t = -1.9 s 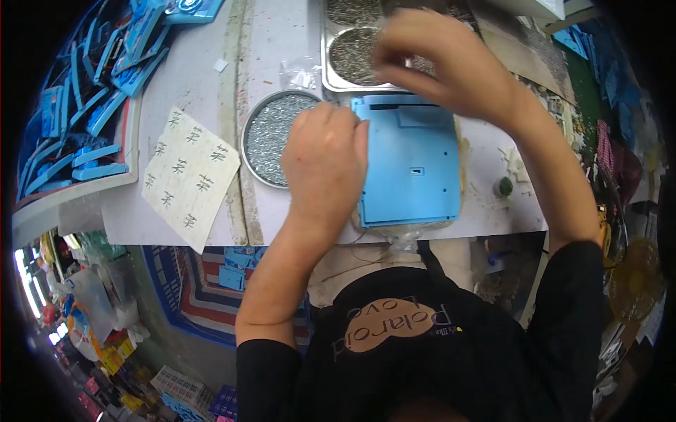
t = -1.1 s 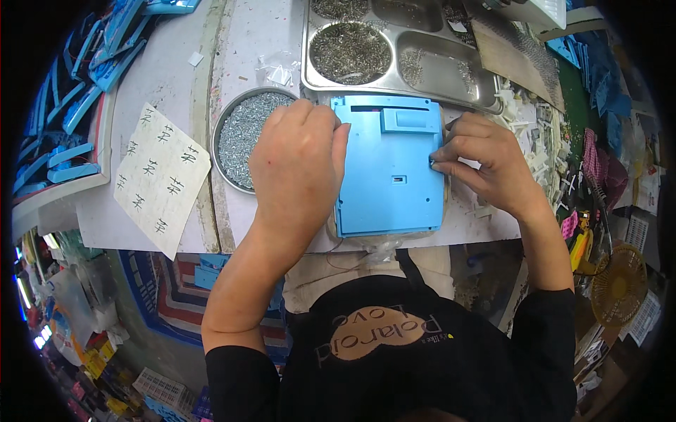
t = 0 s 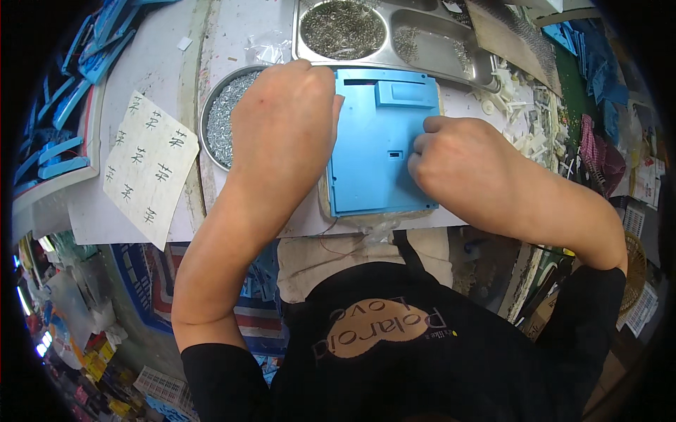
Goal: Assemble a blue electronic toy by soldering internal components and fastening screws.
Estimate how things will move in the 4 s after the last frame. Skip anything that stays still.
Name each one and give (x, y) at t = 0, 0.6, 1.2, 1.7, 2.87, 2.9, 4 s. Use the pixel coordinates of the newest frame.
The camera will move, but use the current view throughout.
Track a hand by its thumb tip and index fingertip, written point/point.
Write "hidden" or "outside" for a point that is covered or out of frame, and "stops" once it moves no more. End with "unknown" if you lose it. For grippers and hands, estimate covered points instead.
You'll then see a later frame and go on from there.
dark gray electric screwdriver: hidden hidden hidden hidden (598, 179) (596, 180) (578, 242)
pinch of small silver screws: hidden hidden (464, 172) (381, 202) hidden hidden hidden
left hand: (333, 102)/(318, 98) (327, 97)/(316, 96) (314, 109)/(317, 100) (373, 206)/(384, 208) (400, 183)/(402, 174) (400, 185)/(402, 177) (386, 181)/(382, 174)
right hand: (438, 181)/(439, 177) (439, 169)/(438, 165) (471, 184)/(473, 170) (386, 220)/(380, 188) (593, 191)/(557, 123) (588, 188)/(552, 124) (479, 255)/(508, 241)

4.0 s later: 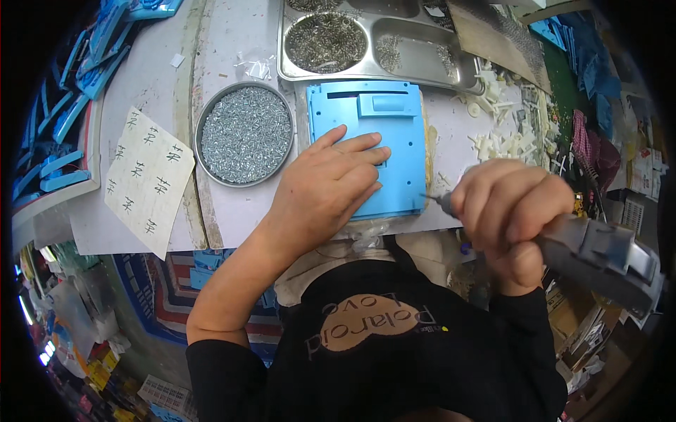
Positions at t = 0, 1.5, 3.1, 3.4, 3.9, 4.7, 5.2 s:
dark gray electric screwdriver: (560, 241) (505, 40) (507, 154) (504, 164) (499, 195) (477, 116) outside
left hand: (374, 186)/(369, 179) (378, 188)/(385, 169) (367, 179)/(368, 168) (370, 180)/(371, 168) (370, 179)/(371, 167) (353, 182)/(345, 165) (258, 141)/(254, 137)
right hand: (460, 256)/(489, 242) (431, 45)/(446, 44) (437, 202)/(438, 153) (435, 208)/(436, 159) (417, 220)/(420, 175) (510, 181)/(451, 83) (323, 6)/outside

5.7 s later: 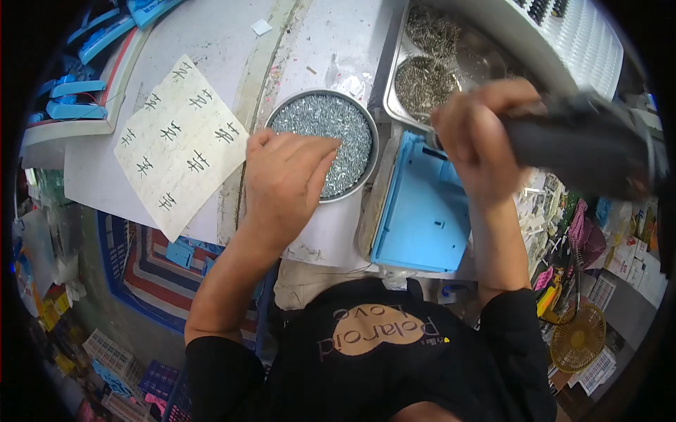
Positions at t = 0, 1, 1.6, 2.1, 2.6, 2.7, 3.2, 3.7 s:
dark gray electric screwdriver: (544, 140) (544, 305) (485, 295) (502, 350) (479, 336) (539, 347) (575, 242) (577, 308)
small silver screw: (340, 141) (396, 231) hidden hidden hidden hidden hidden hidden
left hand: (336, 159)/(335, 154) (387, 228)/(381, 227) (371, 239)/(363, 237) (374, 257)/(381, 233) (355, 224)/(382, 198) (395, 224)/(424, 209) (425, 226)/(443, 212) (440, 197)/(453, 165)
right hand: (487, 119)/(485, 116) (526, 311)/(511, 261) (394, 286)/(418, 250) (461, 358)/(460, 306) (400, 326)/(420, 308) (476, 341)/(495, 307) (545, 211)/(549, 200) (548, 293)/(551, 266)

